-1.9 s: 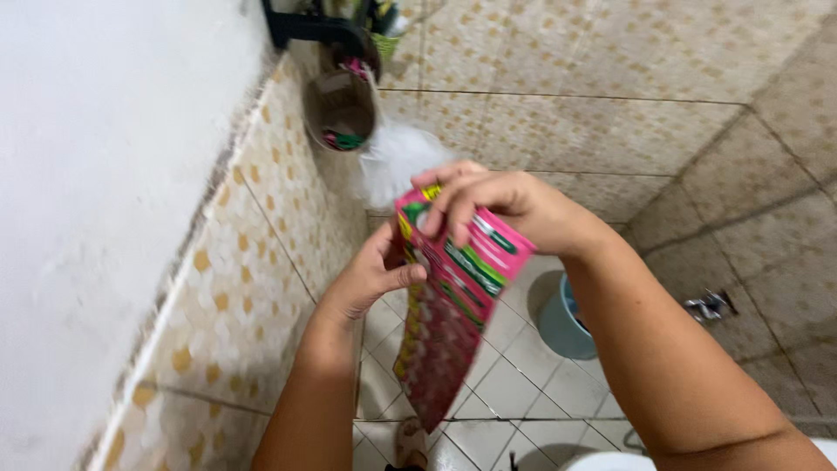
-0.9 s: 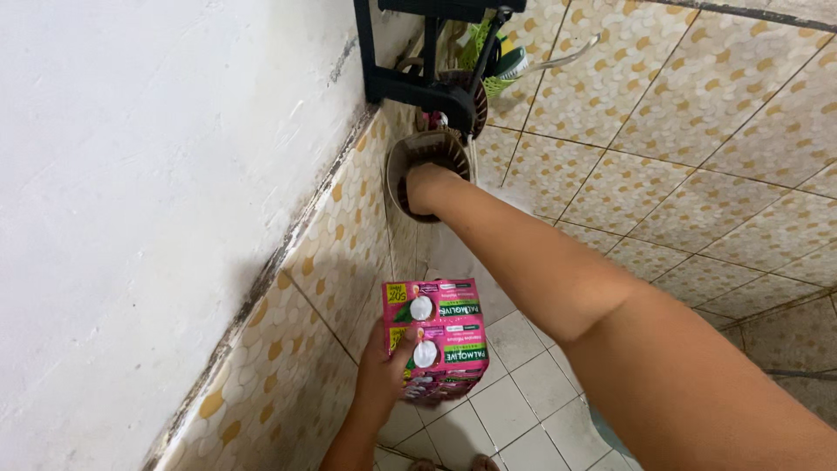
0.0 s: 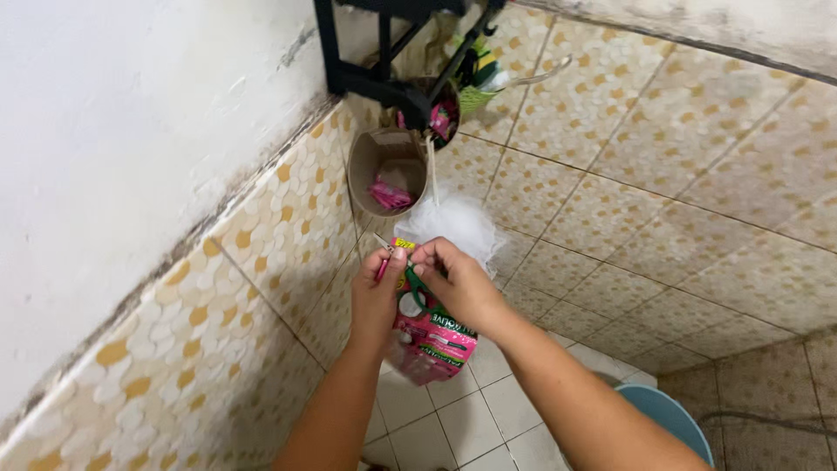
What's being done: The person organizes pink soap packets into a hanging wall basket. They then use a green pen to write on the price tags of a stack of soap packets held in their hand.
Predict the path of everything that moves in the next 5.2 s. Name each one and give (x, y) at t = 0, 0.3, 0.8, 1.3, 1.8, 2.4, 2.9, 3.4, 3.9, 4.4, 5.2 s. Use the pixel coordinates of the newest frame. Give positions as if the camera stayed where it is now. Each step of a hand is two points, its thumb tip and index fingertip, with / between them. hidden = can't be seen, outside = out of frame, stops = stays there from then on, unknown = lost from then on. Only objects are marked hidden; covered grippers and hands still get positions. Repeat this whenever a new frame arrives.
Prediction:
strip of pink Palmolive sachets: (432, 334) (418, 306) (403, 294) (412, 282) (416, 287) (408, 280) (407, 286) (405, 285) (405, 281) (408, 282) (412, 289)
green-handled scissors: (417, 284) (385, 272) (370, 246) (365, 246) (377, 248) (372, 246) (371, 250) (365, 249) (362, 243) (368, 246) (379, 252)
left hand: (398, 251)/(407, 255) (366, 253)/(372, 264) (386, 230)/(358, 197) (396, 242)/(362, 200) (400, 244)/(367, 203) (388, 241)/(350, 196) (387, 244)/(353, 197) (388, 243)/(353, 196) (387, 238)/(349, 189) (388, 239)/(350, 193) (388, 238)/(341, 200)
right hand: (417, 269)/(417, 263) (389, 199)/(385, 186) (383, 163)/(379, 162) (371, 176)/(368, 174) (372, 174)/(375, 171) (395, 184)/(398, 187) (399, 179)/(401, 182) (404, 182)/(405, 183) (402, 188)/(399, 178) (390, 188)/(395, 182) (382, 179)/(383, 179)

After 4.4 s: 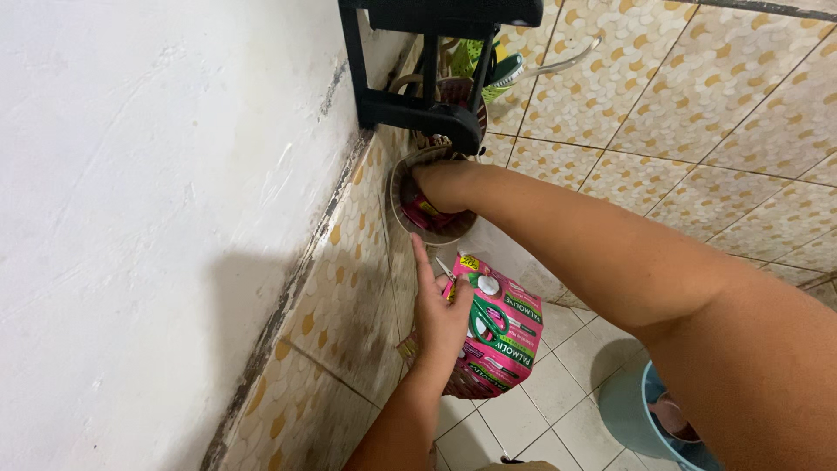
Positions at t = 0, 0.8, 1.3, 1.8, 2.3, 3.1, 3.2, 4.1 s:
strip of pink Palmolive sachets: (497, 327) (502, 333) (499, 339) (494, 347) (481, 347) (477, 354) (484, 357) (457, 347)
green-handled scissors: (479, 311) (483, 314) (482, 318) (472, 331) (456, 341) (452, 341) (461, 340) (456, 312)
left hand: (464, 281)/(412, 237) (464, 281)/(403, 246) (465, 285)/(409, 246) (451, 301)/(398, 263) (439, 309)/(389, 268) (435, 314)/(390, 271) (443, 307)/(401, 264) (443, 275)/(430, 247)
right hand: (434, 215)/(437, 207) (421, 205)/(420, 204) (421, 218)/(419, 214) (528, 184)/(507, 189) (447, 103)/(438, 104) (498, 115)/(497, 95) (519, 130)/(526, 116) (452, 215)/(465, 165)

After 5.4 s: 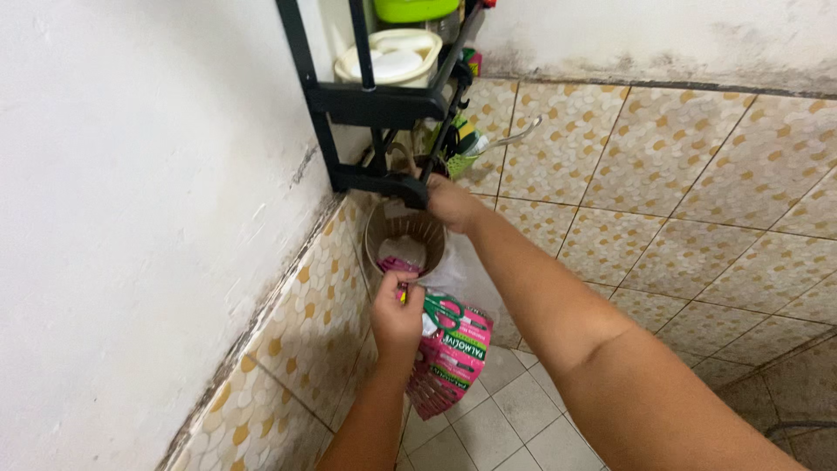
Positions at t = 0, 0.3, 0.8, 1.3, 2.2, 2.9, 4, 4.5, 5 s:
strip of pink Palmolive sachets: (449, 351) (450, 355) (464, 356) (469, 352) (457, 370) (469, 364) (461, 362) stops
green-handled scissors: (437, 310) (435, 319) (452, 311) (450, 305) (441, 329) (451, 337) stops
white mesh bath puff: (460, 272) (460, 272) (460, 272) (460, 272) (471, 279) (484, 253) (500, 207) (488, 212) (491, 198)
brown hanging basket with pink sachets: (404, 241) (402, 251) (409, 246) (404, 242) (396, 265) (404, 264) stops
brown hanging basket with small toiletries: (427, 178) (427, 178) (427, 178) (427, 178) (427, 178) (427, 178) (427, 178) (440, 192) (446, 189)
left hand: (416, 287)/(412, 276) (414, 296)/(411, 288) (431, 293)/(430, 281) (427, 286)/(424, 278) (419, 314)/(413, 305) (428, 316)/(423, 307) stops
right hand: (408, 197)/(394, 190) (391, 202)/(385, 199) (399, 190)/(385, 194) (397, 186)/(389, 186) (424, 230)/(422, 220) (444, 171)/(443, 178) (443, 196)/(456, 171) (457, 172)/(462, 164) (447, 223)/(467, 201)

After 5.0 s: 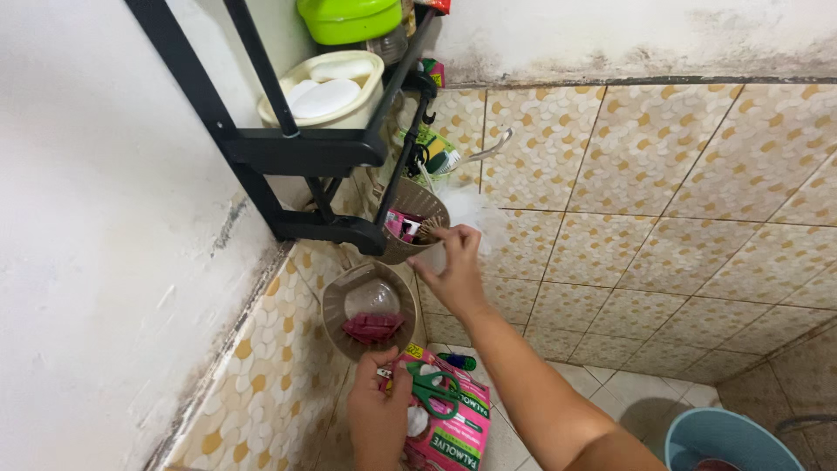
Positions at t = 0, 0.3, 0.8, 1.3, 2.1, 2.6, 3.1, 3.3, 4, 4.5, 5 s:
strip of pink Palmolive sachets: (445, 416) (449, 410) (454, 407) (460, 405) (488, 323) (495, 323) (495, 373) (488, 403) (523, 441) (539, 350) (536, 353)
green-handled scissors: (428, 387) (431, 381) (433, 379) (451, 379) (476, 313) (481, 309) (482, 352) (474, 379) (514, 371) (655, 377) (653, 380)
brown hanging basket with pink sachets: (369, 311) (371, 308) (371, 309) (388, 291) (402, 250) (409, 255) (404, 282) stops
teal scrub brush with long gray handle: (466, 158) (466, 158) (466, 158) (469, 154) (493, 130) (484, 135) stops
left hand: (404, 369)/(398, 355) (409, 365)/(401, 351) (411, 359)/(402, 345) (434, 352)/(427, 319) (454, 302)/(422, 264) (461, 298)/(425, 266) (462, 341)/(419, 307) (451, 366)/(388, 338) (512, 382)/(436, 323) (514, 336)/(503, 292) (522, 338)/(517, 290)
right hand: (416, 257)/(437, 229) (424, 232)/(442, 199) (449, 221)/(461, 193) (469, 141)/(487, 124) (469, 145)/(493, 130) (499, 182)/(518, 169) (450, 274)/(451, 251) (451, 302)/(452, 277) (534, 392)/(527, 373) (662, 389)/(641, 372) (662, 398)/(640, 386)

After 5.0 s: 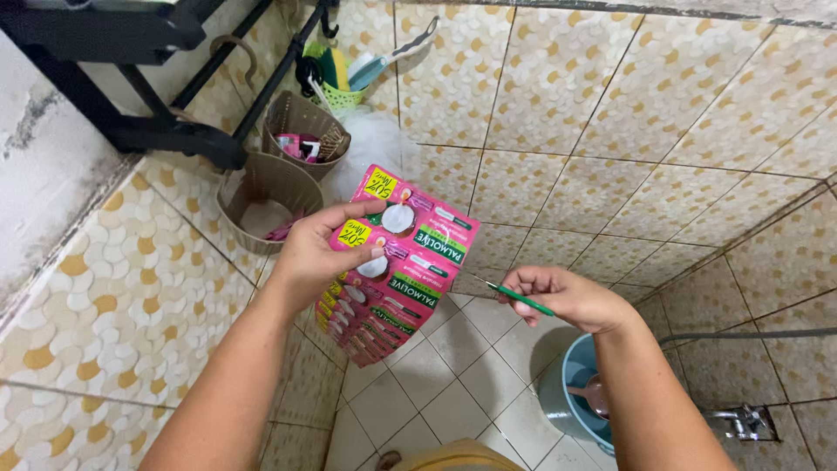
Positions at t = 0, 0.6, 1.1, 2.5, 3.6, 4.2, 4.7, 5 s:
strip of pink Palmolive sachets: (396, 268) (404, 263) (408, 261) (409, 274) (402, 297) (404, 305) (412, 315) (413, 315)
green-handled scissors: (514, 296) (509, 289) (506, 289) (470, 271) (451, 275) (433, 278) stops
left hand: (381, 253)/(382, 208) (386, 250)/(387, 206) (390, 249)/(391, 207) (398, 263)/(401, 217) (378, 265)/(393, 227) (380, 282)/(401, 238) (388, 289)/(408, 244) (393, 291)/(407, 248)
right hand: (517, 310)/(505, 302) (511, 302)/(500, 299) (511, 299)/(506, 301) (472, 275)/(472, 279) (458, 283)/(457, 286) (440, 289)/(437, 289) (439, 294)/(442, 297) (437, 296)/(448, 299)

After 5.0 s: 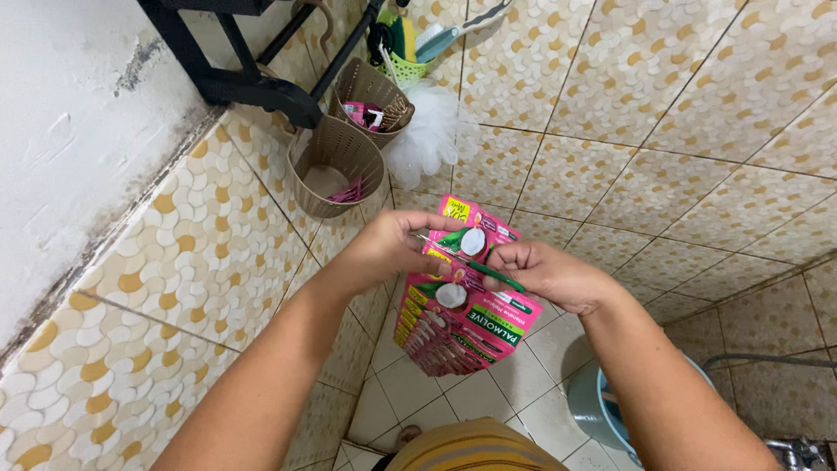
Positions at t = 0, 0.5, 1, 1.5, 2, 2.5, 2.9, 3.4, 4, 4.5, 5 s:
strip of pink Palmolive sachets: (462, 298) (460, 304) (465, 268) (477, 260) (477, 244) (473, 232) (490, 222) (490, 229) stops
green-handled scissors: (481, 268) (494, 260) (517, 231) (528, 217) (559, 180) (611, 266) (596, 264) (596, 264) (595, 265) (594, 265) (583, 263)
single pink Palmolive sachet: hidden (462, 216) (363, 133) (360, 156) (358, 179) stops
left hand: (444, 271)/(463, 229) (437, 263)/(446, 217) (351, 157)/(359, 137) (359, 207)/(357, 189) (457, 220)/(466, 188) (455, 217)/(454, 174) (477, 211)/(479, 169) stops
right hand: (487, 282)/(498, 287) (499, 277)/(497, 266) (496, 246)/(515, 221) (503, 232)/(517, 206) (529, 202)/(527, 181) (611, 279)/(599, 271) (604, 279)/(592, 275) (604, 279)/(590, 274) (601, 279)/(588, 277) (600, 279)/(588, 276) (590, 275)/(586, 277)

